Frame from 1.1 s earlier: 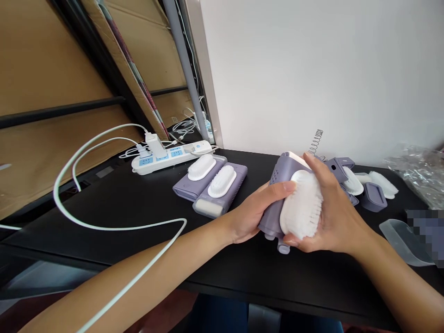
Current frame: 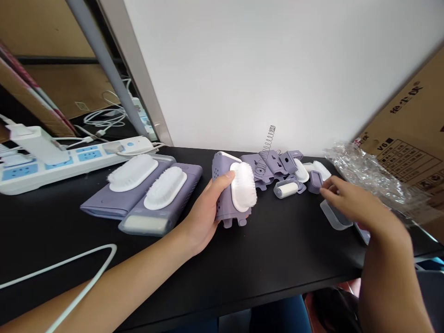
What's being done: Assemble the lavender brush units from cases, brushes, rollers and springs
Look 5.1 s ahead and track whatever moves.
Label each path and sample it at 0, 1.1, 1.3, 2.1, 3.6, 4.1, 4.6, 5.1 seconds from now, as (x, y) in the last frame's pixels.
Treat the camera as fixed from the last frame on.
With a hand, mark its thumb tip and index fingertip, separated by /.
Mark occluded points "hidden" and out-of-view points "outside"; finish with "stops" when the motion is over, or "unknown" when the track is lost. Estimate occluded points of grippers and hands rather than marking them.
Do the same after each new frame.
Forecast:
lavender case with white brush: (232, 188) (225, 168) (233, 173) (235, 176) (235, 177) (236, 178) (237, 176) hidden
clear plastic cap: (336, 215) (275, 147) (268, 163) (257, 169) (254, 171) (255, 172) (252, 170) hidden
left hand: (235, 172)/(242, 181) (228, 181)/(222, 138) (230, 181)/(235, 146) (231, 184)/(237, 151) (229, 187)/(238, 153) (229, 190)/(239, 154) (233, 188)/(234, 150) unknown
right hand: (320, 191)/(324, 192) (261, 149)/(283, 117) (270, 154)/(271, 139) (259, 160)/(258, 147) (256, 160)/(253, 144) (255, 162)/(252, 144) (259, 158)/(251, 145) (317, 135)/(300, 138)

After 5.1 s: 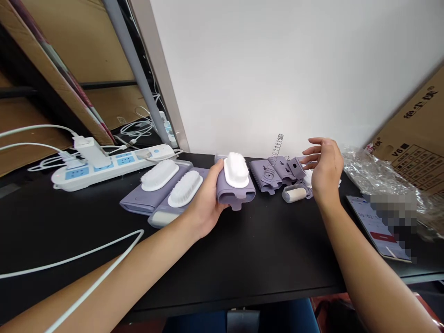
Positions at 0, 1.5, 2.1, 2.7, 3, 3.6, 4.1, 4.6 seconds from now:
lavender end cap with oval hole: (295, 167) (295, 167) (297, 167) (297, 165) (298, 160) (302, 127) (282, 126) (280, 132)
right hand: (322, 141)/(307, 143) (320, 167)/(325, 165) (299, 159)/(300, 163) (293, 167)/(300, 167) (292, 164)/(299, 158) (305, 130)/(305, 128) (289, 127)/(286, 125) (283, 139)/(284, 129)

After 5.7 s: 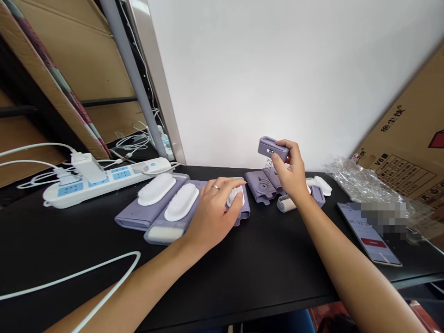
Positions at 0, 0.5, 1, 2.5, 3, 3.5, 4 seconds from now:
lavender end cap with oval hole: (273, 149) (272, 150) (264, 154) (275, 158) (273, 159) (278, 156) (277, 157)
metal spring on lavender plate: (268, 164) (268, 165) hidden (262, 182) (269, 187) (270, 181) (270, 182)
left hand: (237, 192)/(245, 186) (237, 192)/(246, 187) (238, 192)/(245, 188) (252, 206)/(260, 191) (254, 211)/(265, 209) (257, 213)/(265, 209) (257, 214)/(266, 211)
right hand: (274, 156)/(275, 146) (273, 157)/(274, 146) (259, 164)/(270, 151) (270, 156)/(264, 159) (279, 145)/(271, 151) (284, 146)/(280, 152) (282, 147)/(276, 154)

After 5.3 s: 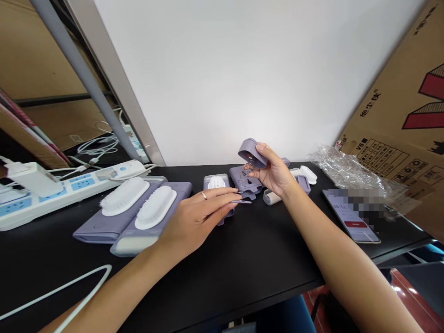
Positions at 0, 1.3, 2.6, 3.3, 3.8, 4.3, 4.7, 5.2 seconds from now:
lavender case with white brush: (218, 189) (218, 189) (218, 189) (210, 206) (199, 189) (185, 179) (181, 170) (182, 166)
lavender end cap with oval hole: (253, 154) (221, 165) (261, 139) (267, 151) (257, 151) (253, 148) (263, 144) (277, 141)
metal spring on lavender plate: (248, 175) (215, 210) (247, 162) (249, 160) (245, 155) (233, 161) (235, 156) (241, 151)
left hand: (232, 204)/(241, 199) (221, 184)/(227, 187) (197, 168)/(212, 171) (218, 198)/(210, 184) (195, 179)/(205, 174) (173, 155)/(192, 160) (153, 149)/(172, 155) (148, 147)/(166, 156)
right hand: (256, 145)/(253, 147) (218, 177)/(222, 160) (262, 139)/(267, 142) (271, 144)/(266, 151) (262, 143)/(257, 151) (259, 142)/(256, 150) (261, 141)/(267, 152) (264, 141)/(282, 156)

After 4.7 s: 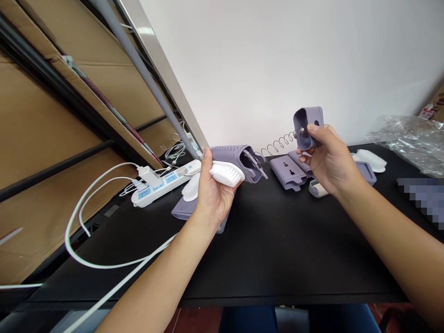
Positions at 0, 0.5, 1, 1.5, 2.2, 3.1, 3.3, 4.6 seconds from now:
lavender end cap with oval hole: (309, 128) (328, 121) (286, 145) (276, 157) (278, 163) (281, 163) (279, 164) (269, 163)
metal spring on lavender plate: (277, 145) (283, 139) (267, 153) hidden hidden hidden hidden hidden
right hand: (306, 124)/(313, 137) (312, 123)/(335, 138) (273, 161)/(297, 134) (261, 172)/(272, 140) (262, 173)/(270, 158) (261, 173)/(268, 160) (259, 177)/(266, 152) (265, 179)/(265, 155)

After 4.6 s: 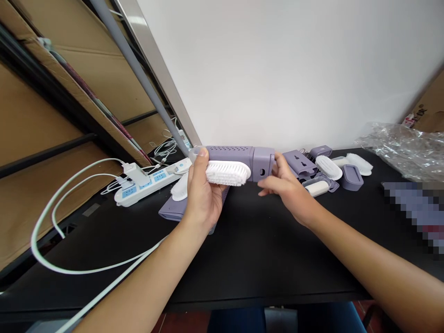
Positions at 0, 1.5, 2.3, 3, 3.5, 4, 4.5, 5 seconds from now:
lavender case with white brush: (228, 165) (248, 185) (247, 185) (245, 208) stops
clear plastic cap: (196, 154) (226, 166) (236, 171) (243, 173) hidden hidden hidden hidden
lavender end cap with oval hole: (263, 164) (268, 205) hidden hidden hidden hidden hidden hidden
lavender case with keyhole slots: (280, 173) (280, 173) (280, 173) (279, 170) (272, 158) (254, 167) (252, 168) (249, 168)
white roller in lavender holder: (317, 188) (317, 188) (317, 188) (317, 188) (317, 188) (317, 188) (312, 191) (294, 163)
left hand: (205, 146)/(213, 152) (245, 163)/(228, 157) (260, 187)/(262, 174) (281, 221)/(288, 194) (268, 188)/(266, 173) (244, 161)/(245, 159) (241, 156)/(245, 158) (239, 156)/(245, 159)
right hand: (258, 180)/(259, 155) (258, 170)/(254, 175) (252, 191)/(245, 184) (273, 177)/(281, 162) (269, 175)/(275, 150) (260, 172)/(254, 155) (301, 181)/(308, 177) (290, 148)/(279, 164)

